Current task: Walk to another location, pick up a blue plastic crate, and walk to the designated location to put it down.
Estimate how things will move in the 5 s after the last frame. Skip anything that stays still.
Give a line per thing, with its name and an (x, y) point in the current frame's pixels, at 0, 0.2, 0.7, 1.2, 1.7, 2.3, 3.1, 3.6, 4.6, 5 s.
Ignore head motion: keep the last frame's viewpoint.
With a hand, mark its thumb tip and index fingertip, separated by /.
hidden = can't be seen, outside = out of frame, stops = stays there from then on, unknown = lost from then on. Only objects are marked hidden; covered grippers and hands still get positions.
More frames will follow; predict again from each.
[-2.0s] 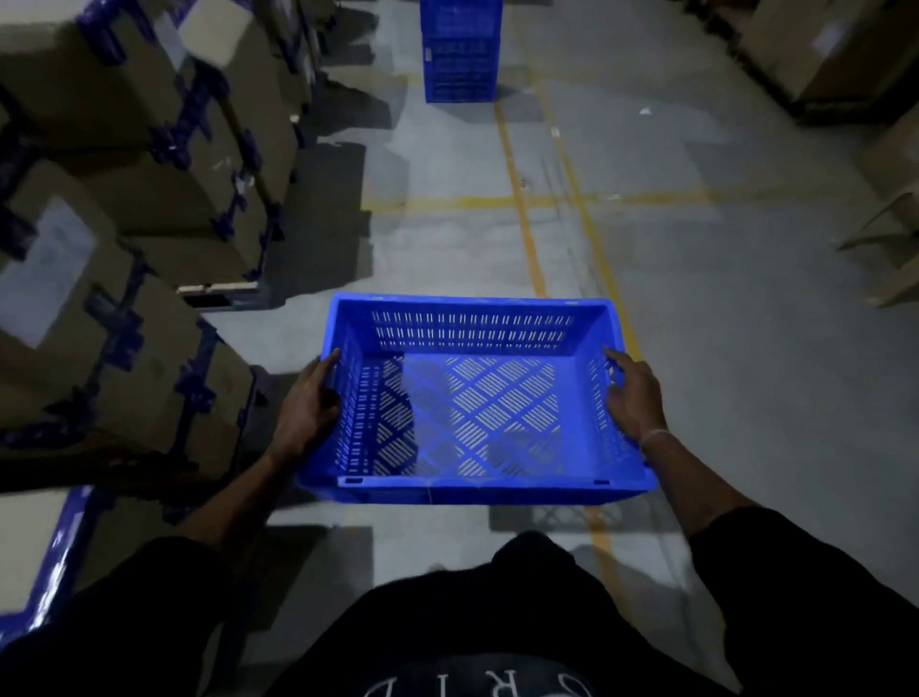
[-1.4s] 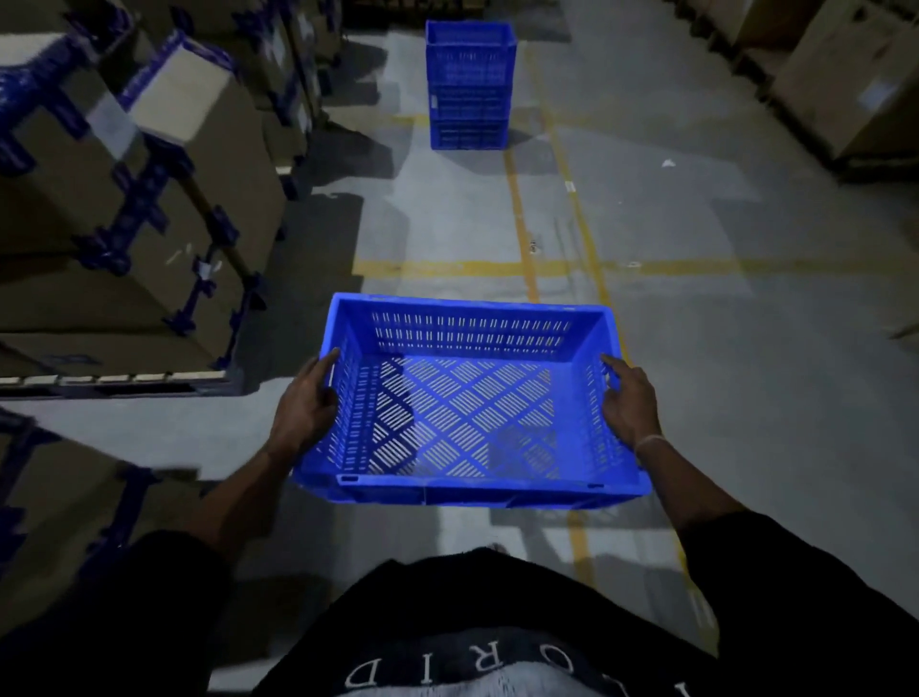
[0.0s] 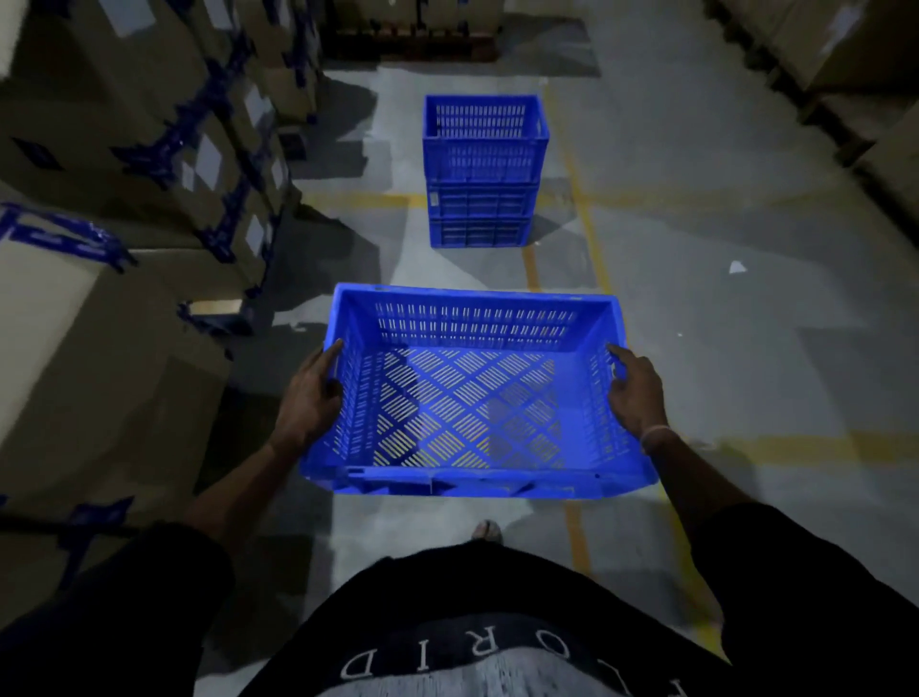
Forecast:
blue perforated plastic crate: (478, 394) (488, 326) (484, 217) (486, 141) (493, 95) stops
left hand: (336, 390)/(340, 345) (361, 311)/(362, 274) (386, 186)/(388, 160) (404, 105)/(406, 81) (420, 65)/(421, 45) (428, 63)/(428, 48) (447, 72)/(436, 55) (446, 74)/(435, 56) (449, 75)/(435, 64) (448, 43)/(429, 46)
right hand: (622, 387)/(613, 351) (621, 312)/(613, 281) (585, 190)/(581, 170) (572, 111)/(569, 97) (567, 57)/(568, 38) (549, 58)/(553, 42) (537, 67)/(545, 49) (535, 66)/(544, 49) (533, 71)/(542, 60) (511, 45)/(524, 29)

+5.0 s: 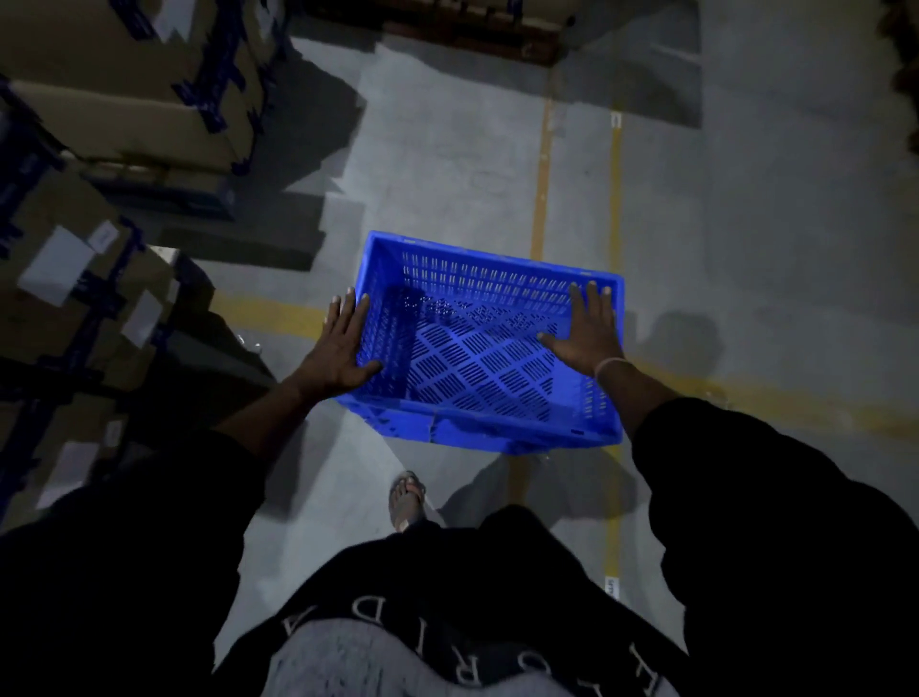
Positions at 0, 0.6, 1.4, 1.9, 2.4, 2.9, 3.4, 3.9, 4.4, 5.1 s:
left hand: (391, 360)/(365, 305) (369, 436)/(290, 397) outside outside outside unknown
right hand: (538, 336)/(576, 289) (457, 333)/(458, 266) outside/(197, 661) outside outside unknown

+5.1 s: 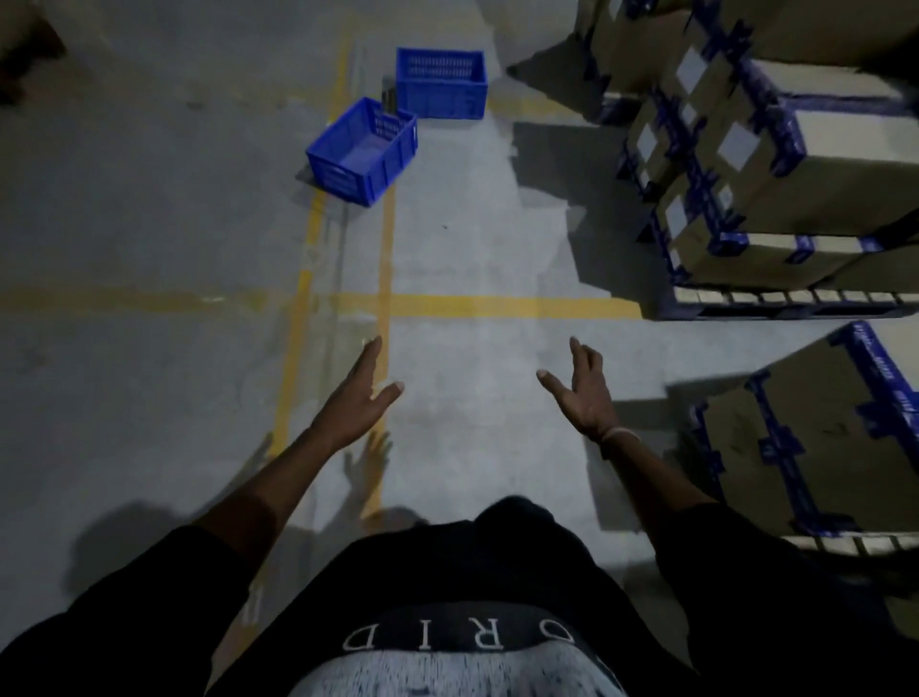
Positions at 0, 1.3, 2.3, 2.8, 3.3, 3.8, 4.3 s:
blue perforated plastic crate: (442, 83) (442, 83) (442, 83) (442, 83) (442, 87) (444, 90) (454, 25)
left hand: (401, 384)/(380, 338) (407, 21)/(391, 7) outside outside (412, 57)/(402, 51) (410, 61)/(402, 56) outside
right hand: (541, 372)/(573, 343) (480, 20)/(501, 21) outside outside (468, 59)/(479, 57) (481, 65)/(485, 58) outside

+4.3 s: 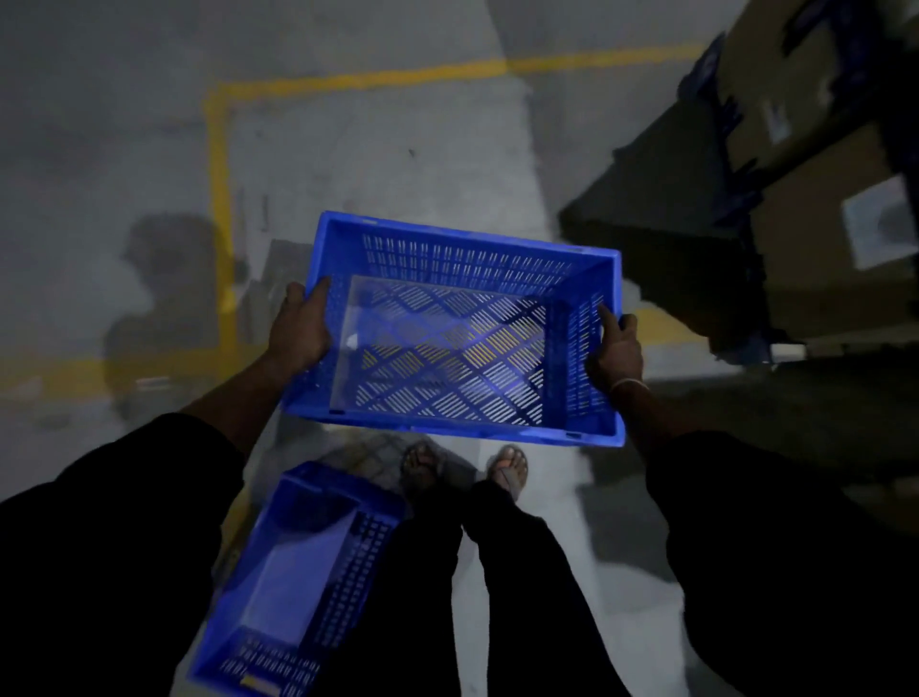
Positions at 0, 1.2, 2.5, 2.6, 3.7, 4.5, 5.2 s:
blue perforated plastic crate: (459, 331) (758, 670) outside outside outside outside outside
left hand: (322, 332)/(321, 281) (724, 558)/(813, 530) outside outside outside unknown
right hand: (592, 359)/(599, 311) outside outside outside outside unknown

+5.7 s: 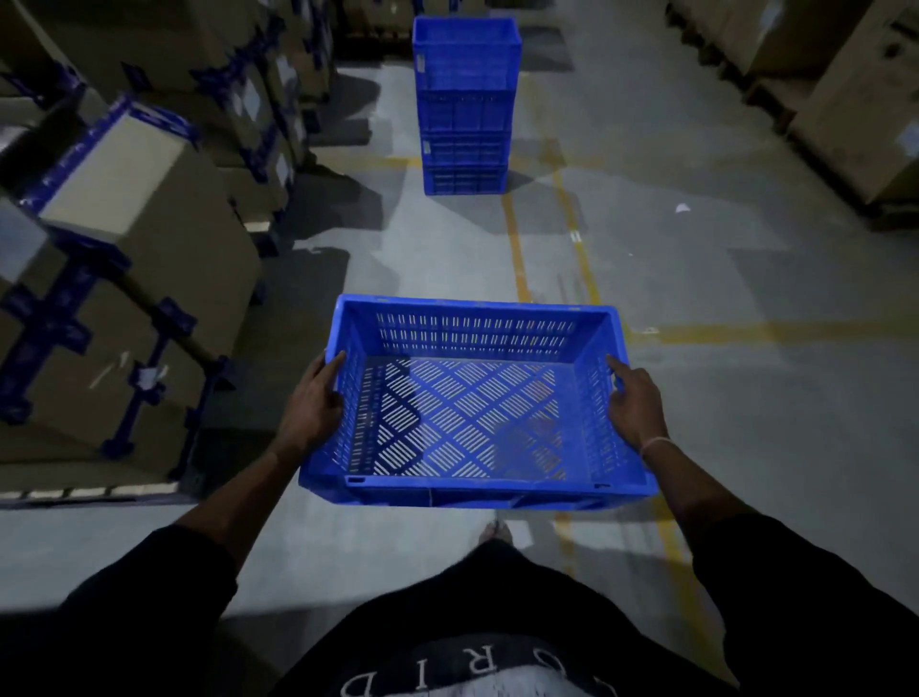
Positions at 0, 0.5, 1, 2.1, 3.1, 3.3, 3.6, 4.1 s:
blue perforated plastic crate: (478, 402) (487, 227) (467, 124) outside outside stops
left hand: (342, 400)/(342, 355) (378, 237)/(378, 204) (385, 129)/(385, 109) outside outside outside outside outside
right hand: (621, 397)/(612, 362) (598, 225)/(591, 203) (555, 131)/(552, 115) outside outside outside outside outside

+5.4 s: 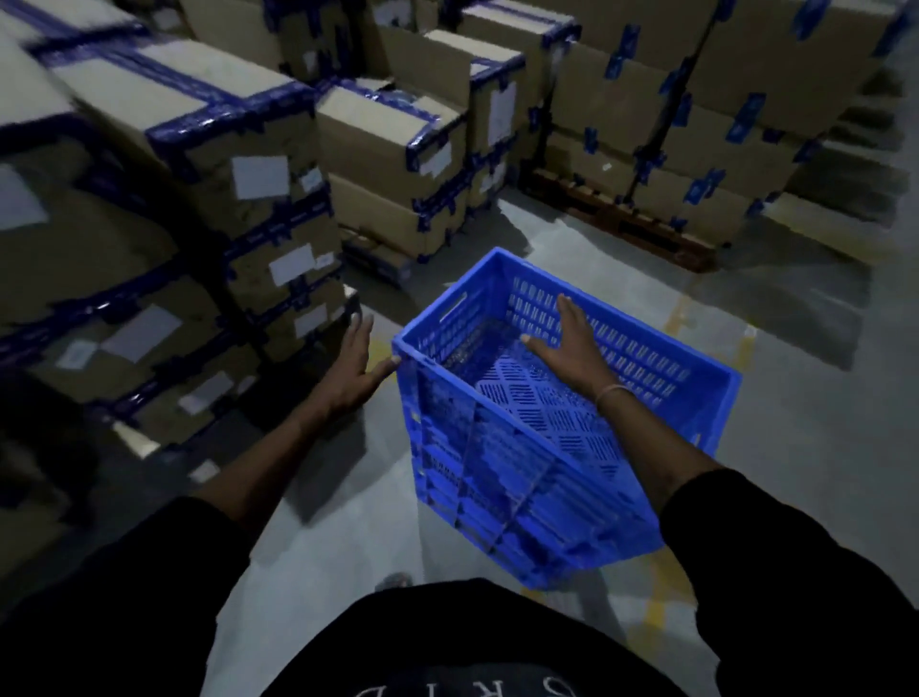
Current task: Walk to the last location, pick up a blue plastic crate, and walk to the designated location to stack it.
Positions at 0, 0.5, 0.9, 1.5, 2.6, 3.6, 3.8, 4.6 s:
left hand: (403, 355)/(370, 315) (268, 493)/(203, 461) outside outside unknown
right hand: (523, 337)/(561, 298) (379, 380)/(390, 325) (219, 514)/(222, 439) outside unknown

